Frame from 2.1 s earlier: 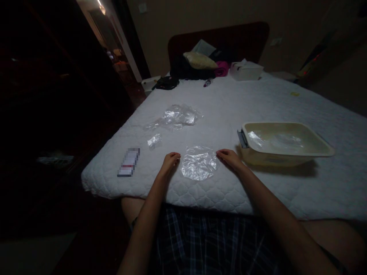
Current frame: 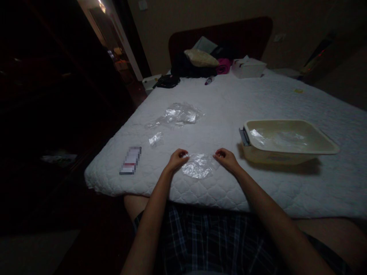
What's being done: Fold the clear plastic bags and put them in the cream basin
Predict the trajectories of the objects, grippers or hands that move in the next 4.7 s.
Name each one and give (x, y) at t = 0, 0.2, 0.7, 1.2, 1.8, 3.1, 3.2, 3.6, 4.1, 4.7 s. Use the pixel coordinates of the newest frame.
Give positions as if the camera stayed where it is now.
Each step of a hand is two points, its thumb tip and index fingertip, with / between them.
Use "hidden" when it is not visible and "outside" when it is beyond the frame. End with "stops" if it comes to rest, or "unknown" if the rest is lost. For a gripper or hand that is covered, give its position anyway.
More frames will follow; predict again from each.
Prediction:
left hand: (189, 158)/(187, 154) (189, 158)/(187, 154) (180, 158)/(179, 161) (184, 165)/(183, 162) (185, 161)/(183, 164) (188, 161)/(186, 160) (188, 162)/(185, 161) (187, 161)/(184, 159) (184, 165)/(185, 163) (185, 171)/(188, 170)
right hand: (214, 156)/(216, 154) (214, 157)/(216, 156) (221, 154)/(222, 158) (218, 163)/(219, 164) (216, 162)/(218, 162) (214, 159)/(215, 159) (214, 159)/(215, 159) (215, 163)/(216, 161) (219, 167)/(214, 166) (221, 172)/(215, 172)

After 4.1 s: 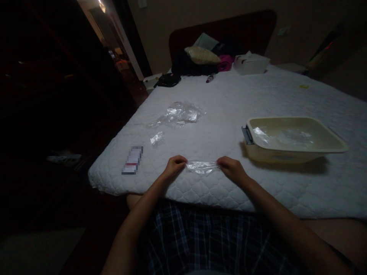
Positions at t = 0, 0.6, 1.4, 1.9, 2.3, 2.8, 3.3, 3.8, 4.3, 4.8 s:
clear plastic bag: (202, 167) (203, 168) (197, 168) (202, 170) (201, 170) (204, 170) (208, 172) (210, 176) (210, 173) (207, 162)
left hand: (186, 165)/(187, 162) (187, 171)/(190, 170) (186, 168)/(187, 163) (193, 181)/(196, 170) (191, 182)/(191, 168) (190, 182)/(191, 174) (197, 199)/(204, 193) (202, 178)/(206, 173) (205, 176)/(206, 172) (202, 165)/(204, 171)
right hand: (221, 166)/(216, 165) (223, 172)/(217, 172) (203, 182)/(202, 166) (210, 180)/(209, 164) (216, 176)/(213, 162) (220, 175)/(215, 164) (218, 174)/(214, 172) (220, 174)/(214, 168) (218, 173)/(214, 171) (213, 166)/(214, 166)

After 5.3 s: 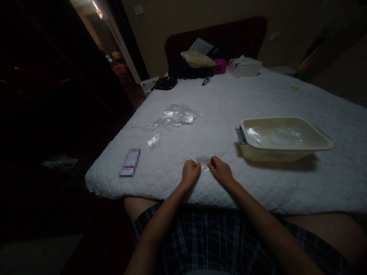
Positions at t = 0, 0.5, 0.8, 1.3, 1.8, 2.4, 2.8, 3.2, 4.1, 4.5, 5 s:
clear plastic bag: (203, 163) (202, 163) (203, 163) (203, 162) (204, 162) (212, 165) (212, 166) (212, 167) (245, 158) (323, 121) (304, 128)
left hand: (199, 163)/(199, 170) (199, 163)/(199, 170) (198, 166)/(199, 160) (197, 170)/(202, 163) (199, 169)/(204, 166) (204, 162)/(204, 165) (207, 163)/(206, 165) (209, 167)/(205, 166) (208, 166)/(205, 167) stops
right hand: (209, 164)/(209, 162) (208, 165)/(203, 158) (208, 165)/(203, 157) (209, 164)/(205, 157) (210, 164)/(206, 160) (220, 160)/(213, 159) (214, 163)/(213, 163) (215, 162)/(213, 163) (234, 153)/(234, 156) (293, 121)/(297, 123) (290, 127)/(294, 120)

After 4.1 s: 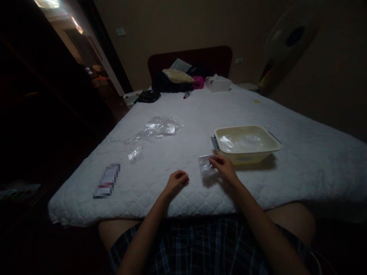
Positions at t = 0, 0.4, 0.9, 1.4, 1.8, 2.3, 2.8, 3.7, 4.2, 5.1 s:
clear plastic bag: (207, 165) (256, 132) (254, 136) (249, 138) (245, 141) (243, 143) (250, 142) stops
clear plastic bag: (135, 154) (135, 154) (135, 154) (135, 154) (135, 154) (135, 154) (135, 154) (135, 154) (135, 154) (144, 158)
left hand: (188, 175)/(186, 176) (188, 175)/(186, 176) (187, 174)/(186, 176) (187, 173)/(186, 177) (187, 173)/(186, 177) (187, 173)/(187, 177) (187, 174)/(187, 178) (186, 173)/(186, 177) (168, 172)/(170, 174) (145, 162)/(147, 161)
right hand: (209, 160)/(210, 163) (252, 130)/(255, 131) (253, 134)/(255, 128) (248, 134)/(247, 133) (246, 147)/(244, 142) (246, 151)/(243, 145) (247, 143)/(247, 144) (209, 139)/(204, 135) (183, 163)/(183, 157) (184, 163)/(183, 158)

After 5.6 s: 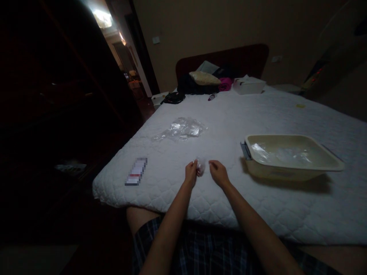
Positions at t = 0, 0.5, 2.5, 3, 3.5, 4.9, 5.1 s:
clear plastic bag: (200, 166) (204, 170) (201, 174) (202, 169) (206, 171) hidden (213, 189)
right hand: (211, 164)/(209, 162) (208, 168)/(207, 167) (214, 167)/(214, 161) (211, 170)/(210, 171) unknown

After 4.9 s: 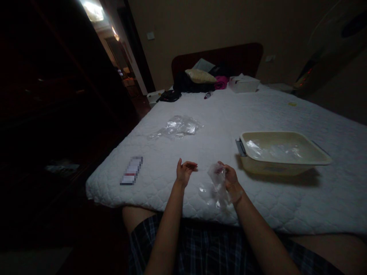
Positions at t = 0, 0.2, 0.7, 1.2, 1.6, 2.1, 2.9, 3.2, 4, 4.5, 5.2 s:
clear plastic bag: hidden (209, 186) (202, 189) (201, 189) (201, 189) (200, 184) (203, 183) (204, 181) (200, 180) (202, 182) (203, 182)
left hand: (181, 158)/(192, 164) (185, 159)/(195, 165) (198, 167)/(198, 166) (192, 162)/(196, 164) (199, 171)/(199, 164) (191, 162)/(191, 163) (190, 160)/(191, 160) (192, 162)/(191, 159) (186, 157)/(182, 151) (190, 171)/(191, 165) (188, 169)/(191, 163)

